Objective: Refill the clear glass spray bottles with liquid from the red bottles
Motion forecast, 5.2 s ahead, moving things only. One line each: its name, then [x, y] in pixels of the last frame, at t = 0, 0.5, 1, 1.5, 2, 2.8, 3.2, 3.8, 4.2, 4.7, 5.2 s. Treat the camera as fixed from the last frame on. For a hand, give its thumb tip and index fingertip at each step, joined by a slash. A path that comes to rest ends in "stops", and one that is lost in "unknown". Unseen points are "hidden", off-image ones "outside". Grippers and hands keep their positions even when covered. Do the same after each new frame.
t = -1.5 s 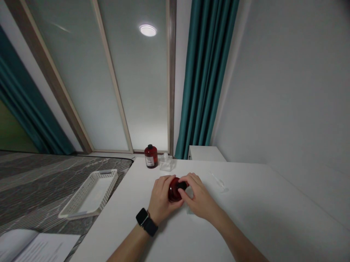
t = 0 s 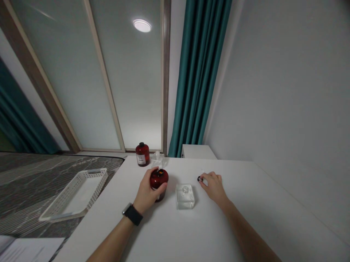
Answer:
red bottle with label: [159, 183] [158, 184] [158, 183] [159, 182] [163, 184] [167, 190] [168, 191] [168, 190] [168, 190] stops
left hand: [164, 182]/[159, 169] [162, 180]/[158, 168] [161, 181]/[157, 167] [166, 185]/[157, 168] [167, 192]/[163, 172] [170, 205]/[170, 179] [173, 209]/[170, 179] [173, 205]/[169, 178] [174, 203]/[169, 177] [175, 199]/[168, 176] [177, 199]/[170, 177]
right hand: [201, 180]/[200, 181] [203, 178]/[198, 176] [184, 208]/[183, 184] [182, 207]/[183, 183] [183, 203]/[187, 181] [183, 203]/[190, 174] [184, 206]/[187, 180] [184, 202]/[188, 173] [184, 201]/[189, 172] [184, 198]/[186, 168] [186, 197]/[186, 167]

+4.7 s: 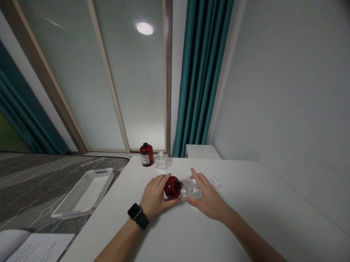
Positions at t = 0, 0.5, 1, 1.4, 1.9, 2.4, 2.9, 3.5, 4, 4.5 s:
right hand: [188, 197]/[190, 168] [190, 197]/[189, 167] [190, 195]/[187, 164] stops

